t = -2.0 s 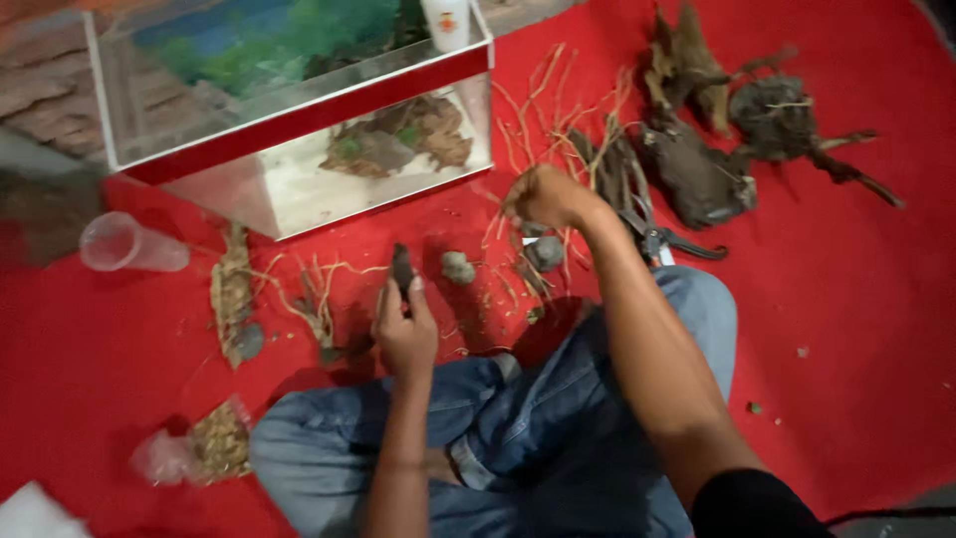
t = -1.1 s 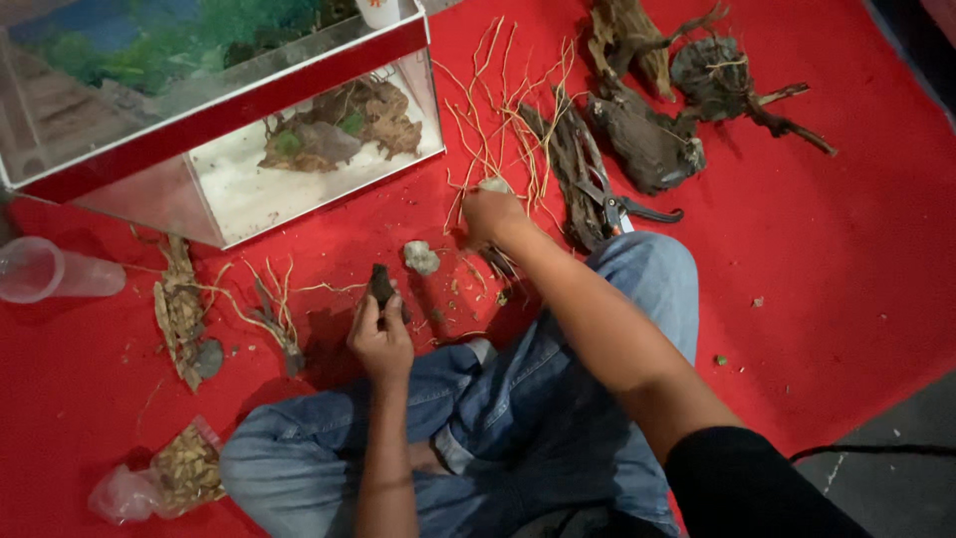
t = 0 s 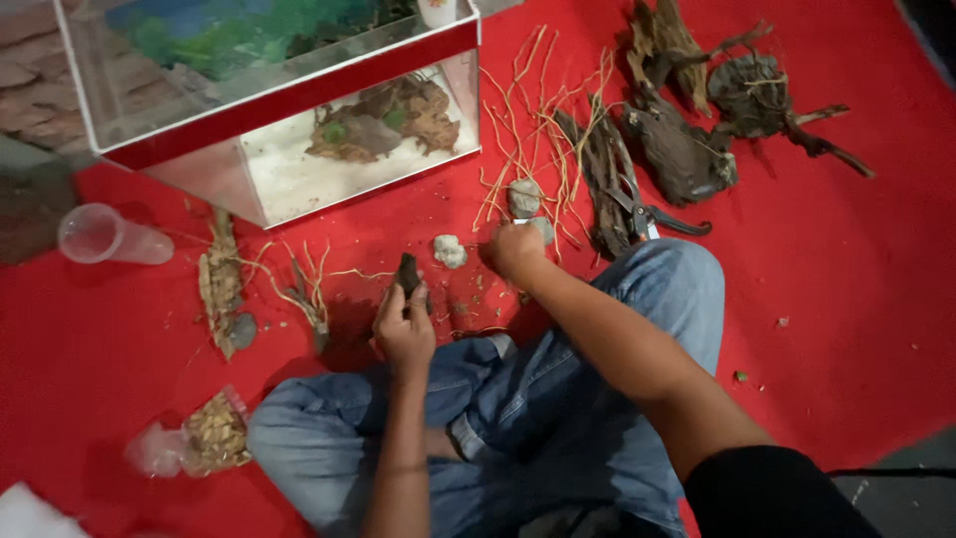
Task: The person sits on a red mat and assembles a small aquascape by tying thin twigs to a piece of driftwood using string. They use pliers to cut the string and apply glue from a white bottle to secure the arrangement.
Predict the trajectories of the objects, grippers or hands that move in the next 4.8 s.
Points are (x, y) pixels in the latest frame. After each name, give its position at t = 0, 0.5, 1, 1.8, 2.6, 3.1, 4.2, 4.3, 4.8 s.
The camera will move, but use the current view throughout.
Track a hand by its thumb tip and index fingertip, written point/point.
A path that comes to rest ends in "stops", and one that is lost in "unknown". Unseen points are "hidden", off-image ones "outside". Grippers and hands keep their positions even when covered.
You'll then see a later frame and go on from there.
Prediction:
dark slender driftwood piece: (408, 276) (400, 251) (382, 242) (371, 233) (370, 234) (354, 238) (366, 244) (366, 245) (376, 234)
short thin tan twig: hidden hidden (430, 190) (399, 215) (407, 216) (403, 215) (417, 235) (417, 235) (415, 219)
left hand: (420, 285)/(419, 280) (415, 262)/(395, 253) (405, 252)/(383, 242) (386, 242)/(368, 231) (380, 239)/(361, 232) (361, 244)/(351, 234) (375, 244)/(382, 257) (376, 246)/(381, 260) (388, 242)/(376, 231)
right hand: (491, 245)/(503, 248) (497, 221)/(499, 226) (434, 207)/(419, 183) (396, 213)/(398, 196) (398, 222)/(399, 201) (463, 161)/(436, 157) (395, 250)/(387, 239) (397, 245)/(388, 237) (402, 229)/(400, 222)

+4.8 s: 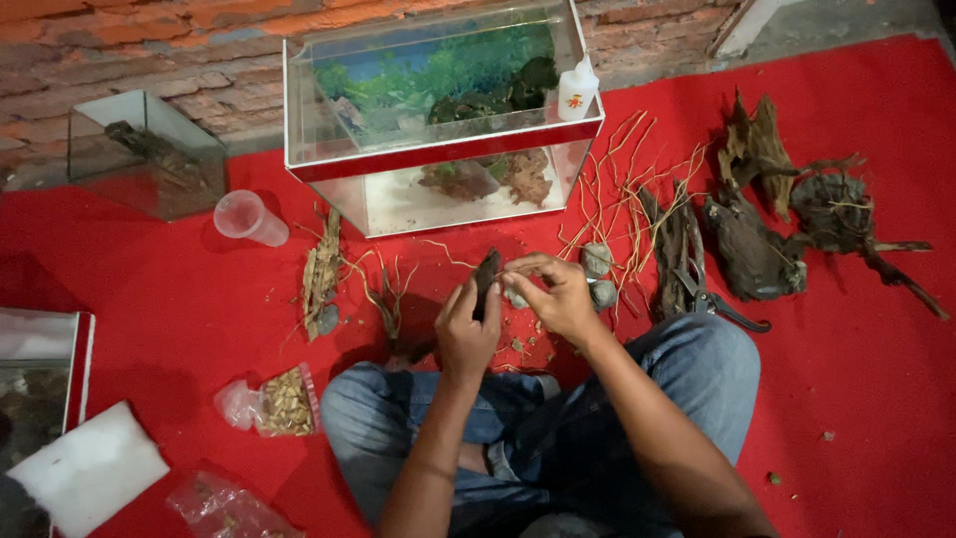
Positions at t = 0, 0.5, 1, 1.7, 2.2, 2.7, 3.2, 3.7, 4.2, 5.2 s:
dark slender driftwood piece: (485, 276) (486, 278) (484, 279) (486, 279) (482, 280) (477, 279) (475, 294) stops
short thin tan twig: (520, 271) (518, 268) (518, 267) (520, 269) (518, 271) (534, 259) (541, 266) (534, 273) (528, 278) (536, 262)
left hand: (493, 285)/(486, 274) (493, 286)/(489, 280) (491, 285)/(492, 288) (497, 288)/(493, 288) (488, 289)/(487, 292) (480, 285)/(482, 285) (519, 289)/(500, 278) (504, 292)/(489, 281) stops
right hand: (506, 276)/(507, 271) (505, 278)/(513, 283) (507, 279)/(516, 283) (509, 272)/(515, 280) (508, 276)/(511, 279) (532, 262)/(526, 257) (536, 271)/(530, 266) (526, 279)/(520, 275) (518, 279)/(517, 281) (534, 268)/(528, 258)

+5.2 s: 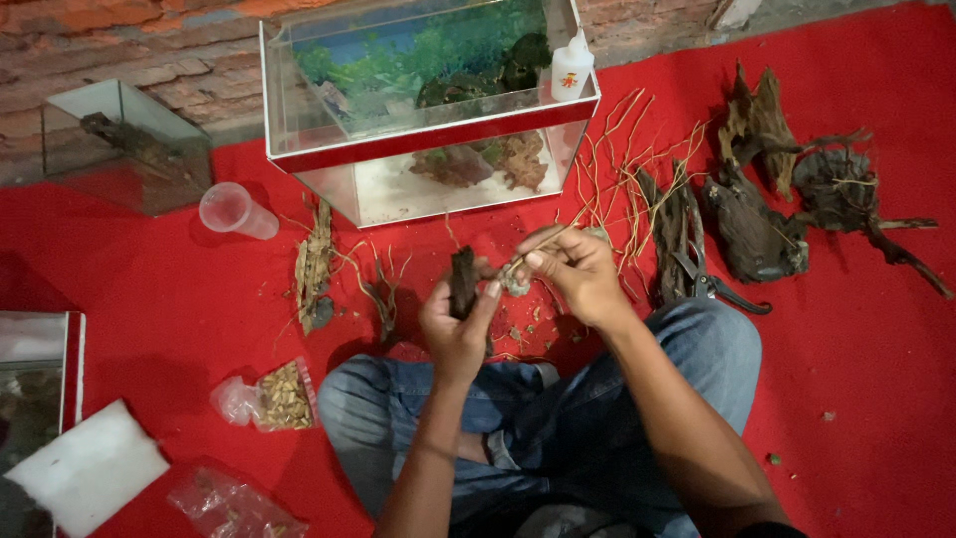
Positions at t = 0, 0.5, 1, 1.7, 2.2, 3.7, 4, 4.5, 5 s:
dark slender driftwood piece: (463, 281) (475, 282) (475, 291) (474, 294) (476, 290) (477, 292) (476, 291) (479, 280) (491, 269)
left hand: (496, 286)/(483, 264) (495, 287)/(495, 283) (495, 296)/(498, 293) (500, 293)/(505, 295) (500, 291)/(503, 294) (500, 292)/(503, 290) (501, 292)/(502, 293) (480, 295)/(495, 299) (499, 286)/(495, 272)
right hand: (529, 258)/(523, 247) (524, 261)/(514, 252) (518, 270)/(509, 264) (523, 272)/(512, 265) (526, 270)/(516, 262) stops

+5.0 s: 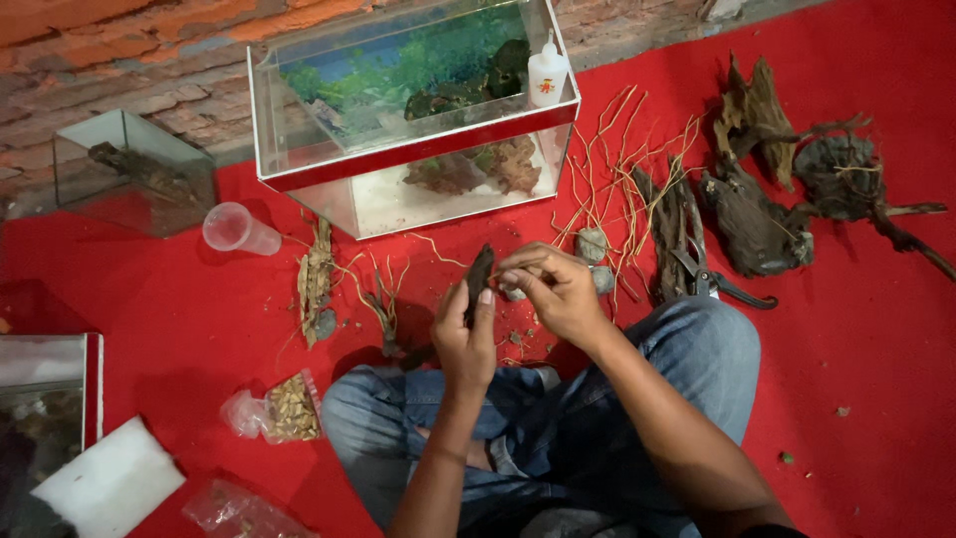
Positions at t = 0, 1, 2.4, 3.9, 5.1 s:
left hand: (486, 293)/(483, 280) (478, 289)/(464, 271) (479, 294)/(461, 272) (492, 291)/(480, 272) (495, 287)/(480, 268)
right hand: (504, 273)/(501, 267) (511, 274)/(514, 244) (520, 260)/(517, 257) (524, 268)/(514, 259) (524, 286)/(514, 276)

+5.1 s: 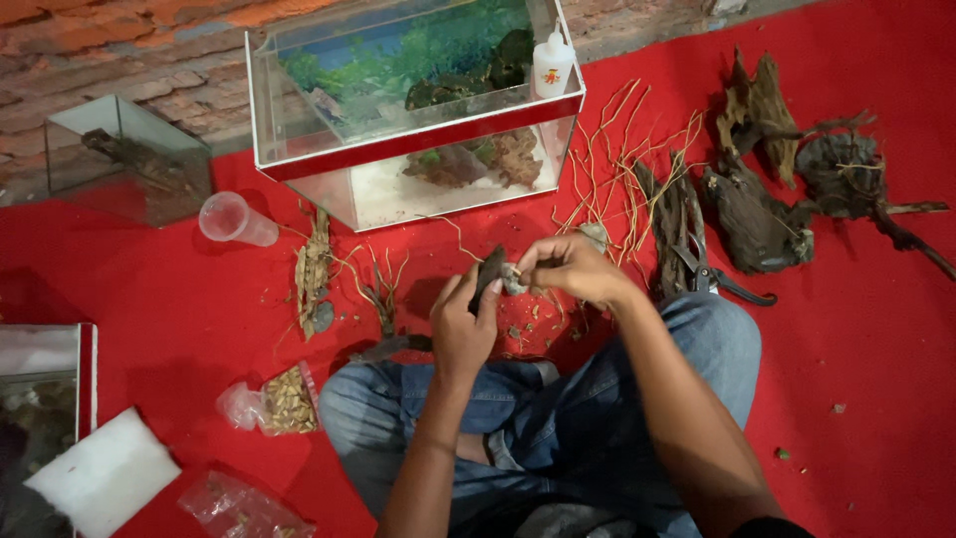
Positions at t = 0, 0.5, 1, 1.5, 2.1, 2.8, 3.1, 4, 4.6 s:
dark slender driftwood piece: (487, 273) (476, 273) (472, 277) (473, 280) (468, 287) (470, 296) (468, 301) (464, 298) (467, 279)
short thin tan twig: (526, 272) (541, 241) (560, 226) hidden hidden hidden hidden hidden hidden
long wavy tan twig: hidden hidden hidden hidden hidden hidden hidden (554, 241) (528, 230)
left hand: (498, 282)/(482, 263) (487, 283)/(473, 268) (490, 286)/(467, 279) (486, 294)/(471, 285) (479, 301)/(468, 292) (486, 307)/(470, 296) (482, 311)/(472, 301) (478, 305)/(465, 297) (482, 288)/(466, 274)
right hand: (525, 280)/(516, 271) (543, 244)/(540, 239) (542, 251)/(558, 252) (539, 249)/(549, 249) (527, 243)/(545, 256) (553, 279)/(560, 278) (554, 259)/(565, 260) (568, 267)/(572, 264) (534, 229)/(535, 223)

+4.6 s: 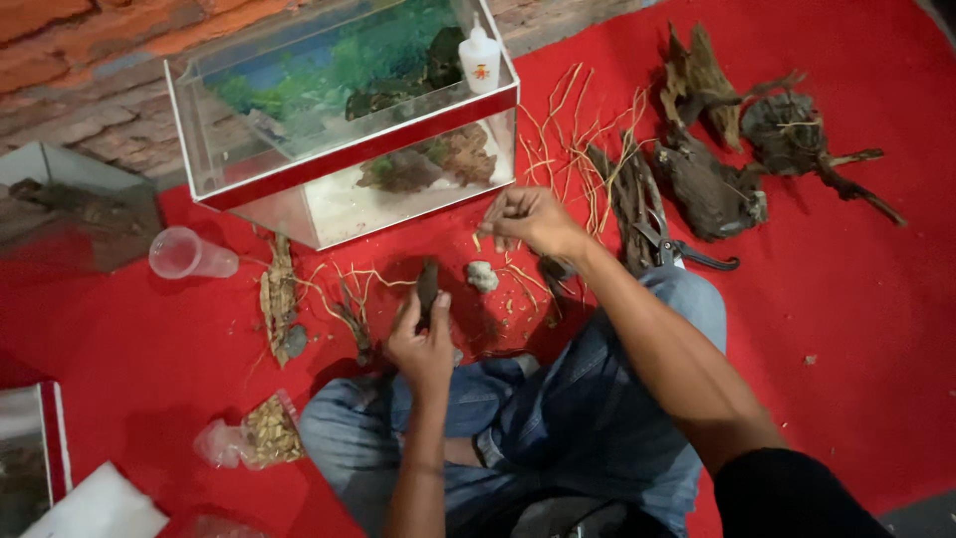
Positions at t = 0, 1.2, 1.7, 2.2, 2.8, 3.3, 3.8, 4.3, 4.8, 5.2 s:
long wavy tan twig: (482, 229) (461, 252) (459, 246) (455, 222) (463, 256) (477, 245) (485, 251) (488, 260) (485, 254) (483, 254)
left hand: (444, 293)/(426, 281) (443, 280)/(426, 276) (445, 282)/(421, 278) (443, 283)/(419, 277) (440, 285)/(415, 279) (439, 281)/(414, 277) (439, 277)/(418, 273) (435, 279)/(415, 274) (432, 275)/(413, 272) (429, 275)/(406, 271)
right hand: (488, 227)/(488, 220) (448, 268)/(450, 260) (449, 264)/(454, 259) (448, 270)/(449, 255) (457, 264)/(443, 257) (453, 260)/(443, 251) (445, 263)/(436, 260) (442, 263)/(435, 262) (442, 271)/(433, 250) (444, 266)/(432, 235)

